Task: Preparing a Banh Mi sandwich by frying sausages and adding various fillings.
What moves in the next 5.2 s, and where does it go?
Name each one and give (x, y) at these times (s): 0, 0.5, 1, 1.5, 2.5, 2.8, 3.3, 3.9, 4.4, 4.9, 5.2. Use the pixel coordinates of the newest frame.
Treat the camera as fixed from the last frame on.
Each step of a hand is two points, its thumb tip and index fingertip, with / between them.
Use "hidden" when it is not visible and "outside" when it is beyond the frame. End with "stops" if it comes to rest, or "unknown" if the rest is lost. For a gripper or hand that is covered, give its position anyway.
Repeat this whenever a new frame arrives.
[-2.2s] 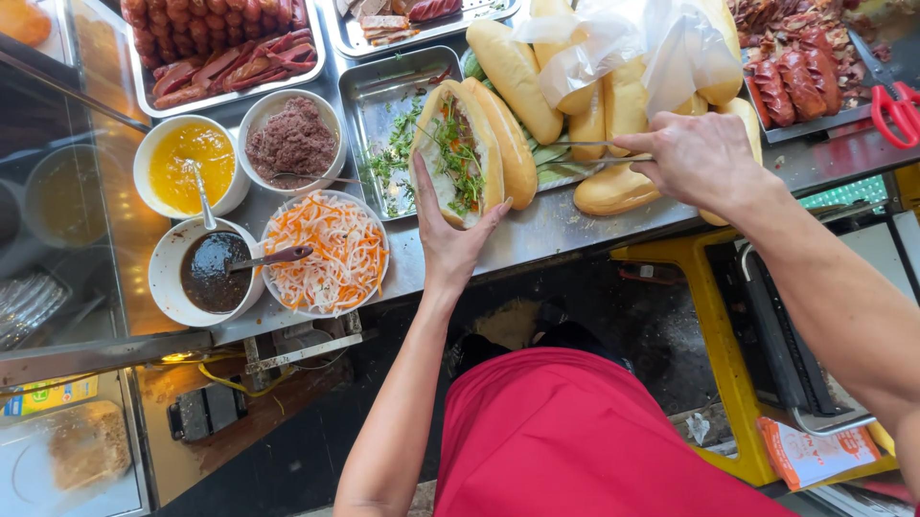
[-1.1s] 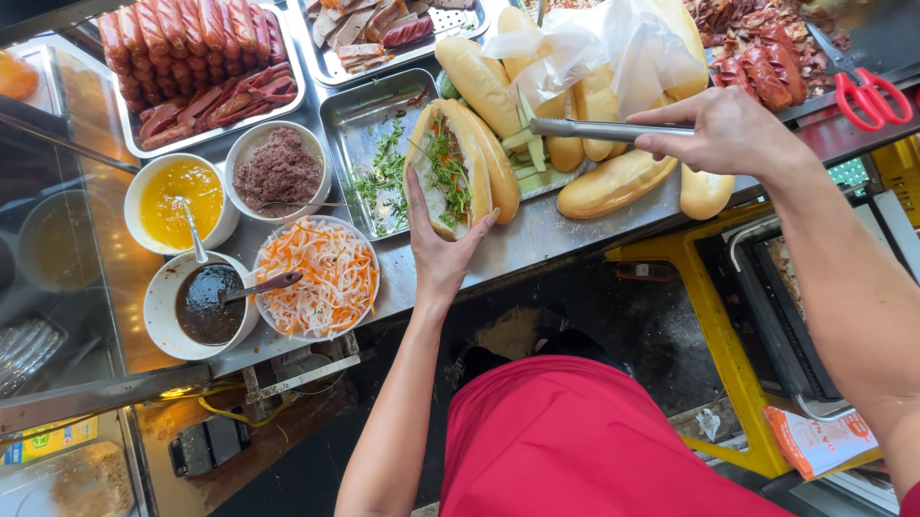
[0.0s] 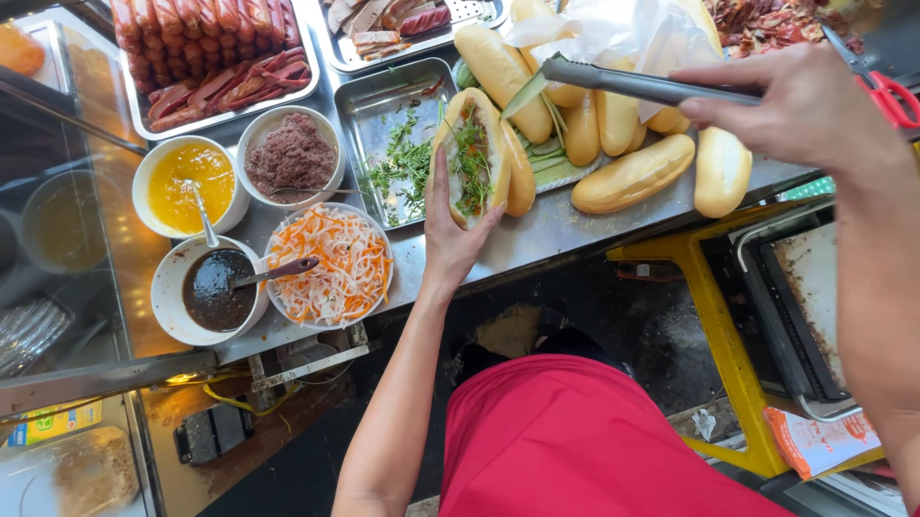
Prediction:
split baguette sandwich: (471, 157) (449, 163) (440, 121) (422, 104) (386, 93) (390, 88) (398, 89) (351, 94) (240, 174) (353, 93) (510, 47)
metal tongs: (654, 88) (566, 103) outside outside (469, 68) outside outside (456, 46) (319, 71) (441, 96) outside
cucumber slice: (525, 95) (450, 174) (444, 132) (425, 113) hidden hidden hidden hidden hidden hidden hidden
orange-edged pork slice: hidden hidden hidden (440, 1) (381, 79) (389, 78) (395, 78) (334, 66) (206, 150) hidden hidden
pale ham slice: hidden hidden hidden hidden hidden hidden hidden (372, 122) (270, 202) (379, 134) (517, 94)
red sausage strip: hidden hidden hidden hidden hidden hidden hidden hidden hidden (345, 94) (495, 42)
left hand: (504, 210)/(435, 146) (493, 220)/(400, 153) (484, 168)/(398, 124) (472, 143)/(376, 108) (446, 123)/(338, 107) (449, 122)/(341, 99) (453, 131)/(350, 100) (425, 127)/(301, 111) (328, 190)/(187, 205) (427, 142)/(293, 108) (562, 118)/(452, 44)
right hand: (684, 110)/(682, 71) (585, 137)/(580, 94) (518, 0)/outside outside (490, 60)/(478, 49) outside outside (495, 62)/(474, 39) (340, 80)/(320, 65) (471, 100)/(465, 86) (711, 47)/outside

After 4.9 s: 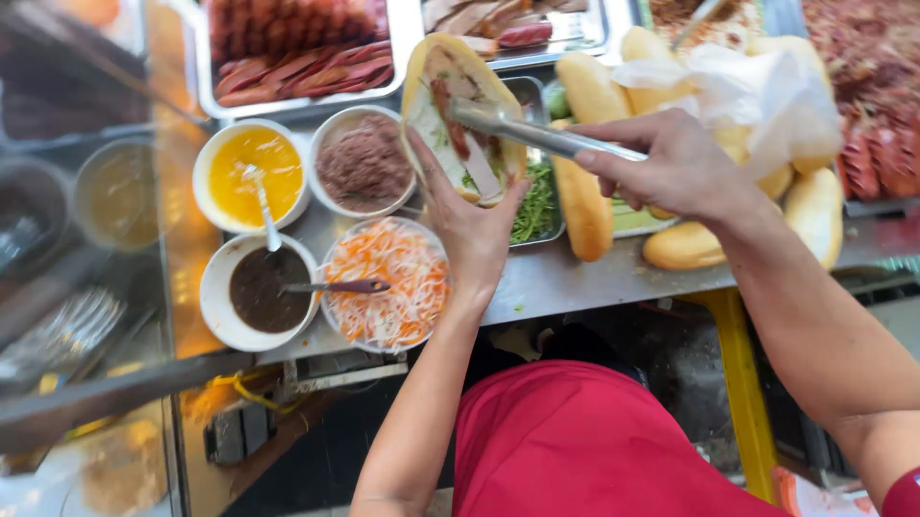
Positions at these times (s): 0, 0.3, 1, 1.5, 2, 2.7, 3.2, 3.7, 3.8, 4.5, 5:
split baguette sandwich: (463, 122) (645, 105) outside (919, 75) (912, 52) (914, 35) outside outside outside outside (912, 51)
metal tongs: (553, 139) (853, 84) (913, 52) outside outside (902, 36) outside outside outside outside outside
pale ham slice: (482, 169) (640, 155) outside (906, 121) (896, 95) (896, 81) outside outside outside hidden hidden
red sausage strip: (450, 119) (631, 97) outside (911, 65) (899, 41) (901, 26) outside outside outside outside (898, 44)
left hand: (526, 183)/(398, 130) (680, 185)/(586, 93) outside/(891, 96) outside/(861, 53) outside/(852, 30) outside/(855, 15) outside/(889, 9) outside/(896, 22) outside/(893, 23) outside/(881, 37) outside/(852, 31)
right hand: (591, 153)/(578, 131) (864, 145)/(884, 95) (914, 72)/outside outside outside (896, 58)/(901, 53) outside outside outside outside outside

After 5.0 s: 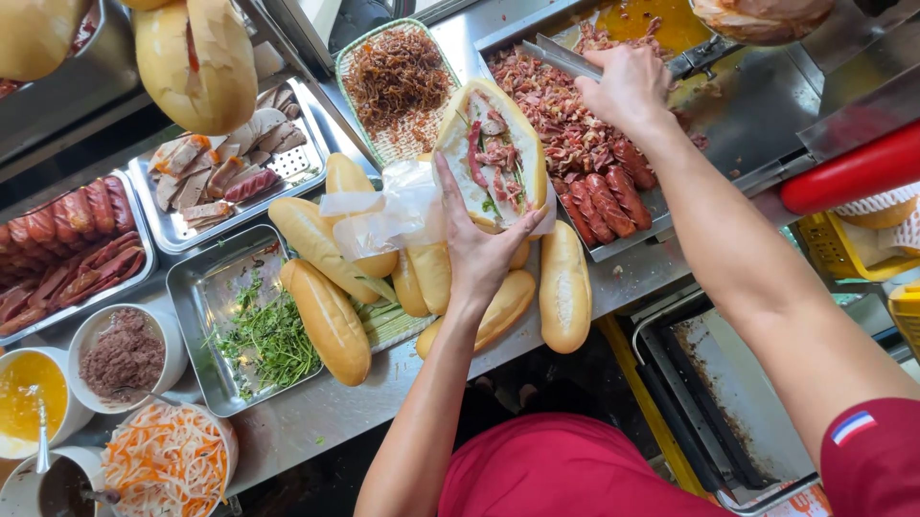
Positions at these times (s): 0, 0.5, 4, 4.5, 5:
split baguette sandwich: (490, 155) (509, 144) outside outside outside
metal tongs: (578, 63) (624, 75) hidden hidden outside
red sausage strip: (474, 154) (495, 144) outside outside outside
portion of chopped meat: (497, 145) (518, 136) outside outside outside
left hand: (539, 215)/(431, 153) (552, 204)/(453, 140) outside outside outside
right hand: (579, 82)/(583, 57) (635, 88)/(637, 68) unknown

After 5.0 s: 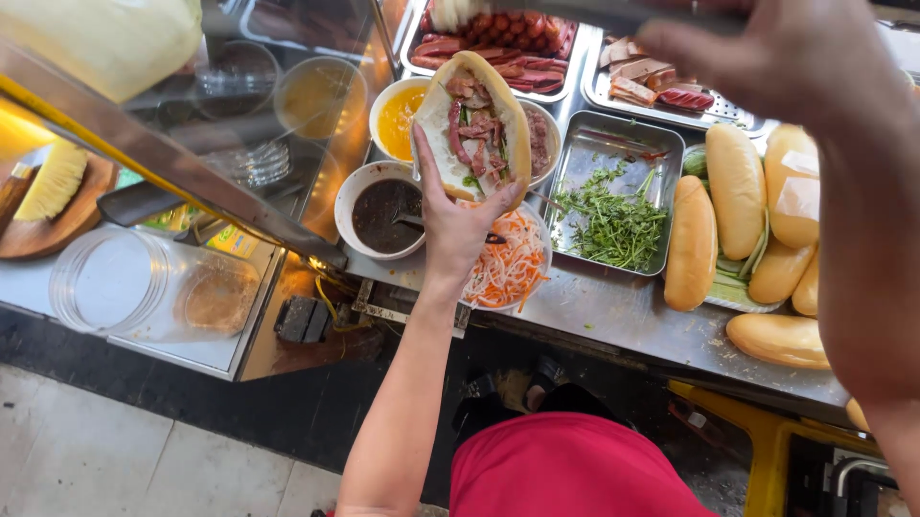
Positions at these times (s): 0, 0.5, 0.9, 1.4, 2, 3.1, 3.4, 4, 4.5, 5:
split baguette sandwich: (471, 129) (473, 192) (459, 216) (399, 250) (441, 312) (448, 292) (433, 285) (453, 292) (470, 289) (416, 309)
metal tongs: (611, 11) (564, 227) (546, 226) (577, 263) (598, 297) (511, 351) (518, 387) (538, 333) (585, 289) (605, 252)
red sausage strip: (456, 132) (462, 195) (444, 217) (384, 260) (429, 325) hidden hidden hidden hidden hidden
bunch of shredded cabbage: (453, 13) (477, 208) (471, 224) (411, 253) (453, 313) (475, 320) (479, 320) (487, 319) (504, 321) (449, 334)
bunch of pickled carrot and daikon: hidden hidden hidden hidden hidden (438, 285) (437, 278) (455, 294) (471, 293) (418, 310)
left hand: (520, 188)/(415, 120) (496, 238)/(423, 177) (473, 260)/(407, 203) (459, 305)/(346, 261) (502, 356)/(390, 328) (505, 345)/(393, 297) (493, 334)/(377, 288) (510, 345)/(394, 298) (526, 352)/(410, 295) (469, 370)/(363, 320)
right hand: (654, 42)/(677, 22) (608, 246)/(603, 205) (601, 247)/(603, 200) (619, 278)/(613, 237) (617, 301)/(604, 270) (555, 364)/(558, 318) (569, 402)/(562, 359) (581, 355)/(586, 313) (609, 333)/(623, 284) (619, 275)/(635, 249)

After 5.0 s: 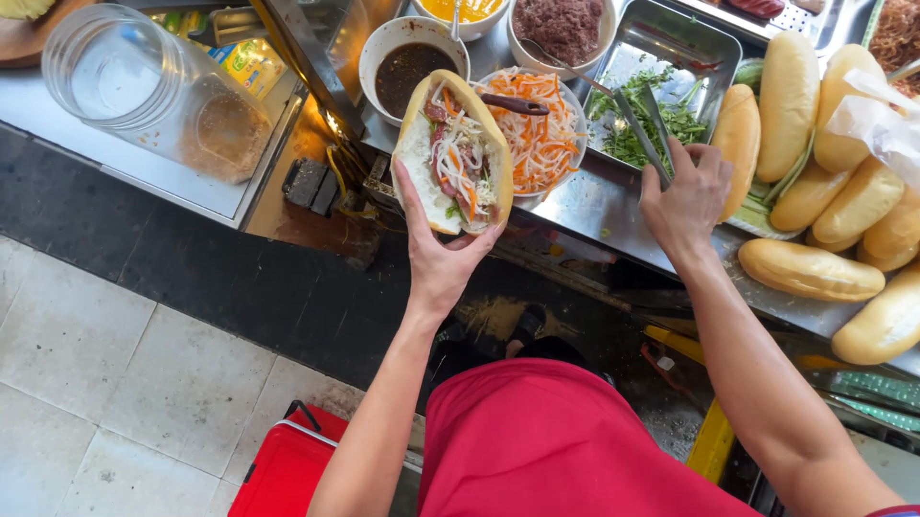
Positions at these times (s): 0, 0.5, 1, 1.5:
split baguette sandwich: (453, 154) (388, 186) (379, 172) (394, 99)
metal tongs: (650, 136) (648, 155) (648, 155) hidden
bunch of shredded cabbage: (483, 187) (421, 211) (411, 194) hidden
bunch of pickled carrot and daikon: (454, 155) (390, 188) (381, 167) hidden
sauce ladle with brown handle: (486, 98) (459, 82) (469, 53) (515, 124)
left hand: (497, 229)/(395, 158) (438, 249)/(335, 192) (430, 230)/(324, 176) (459, 149)/(336, 95)
right hand: (653, 173)/(675, 145) (492, 84)/(491, 69) (547, 46)/(538, 40) (624, 121)/(611, 116)

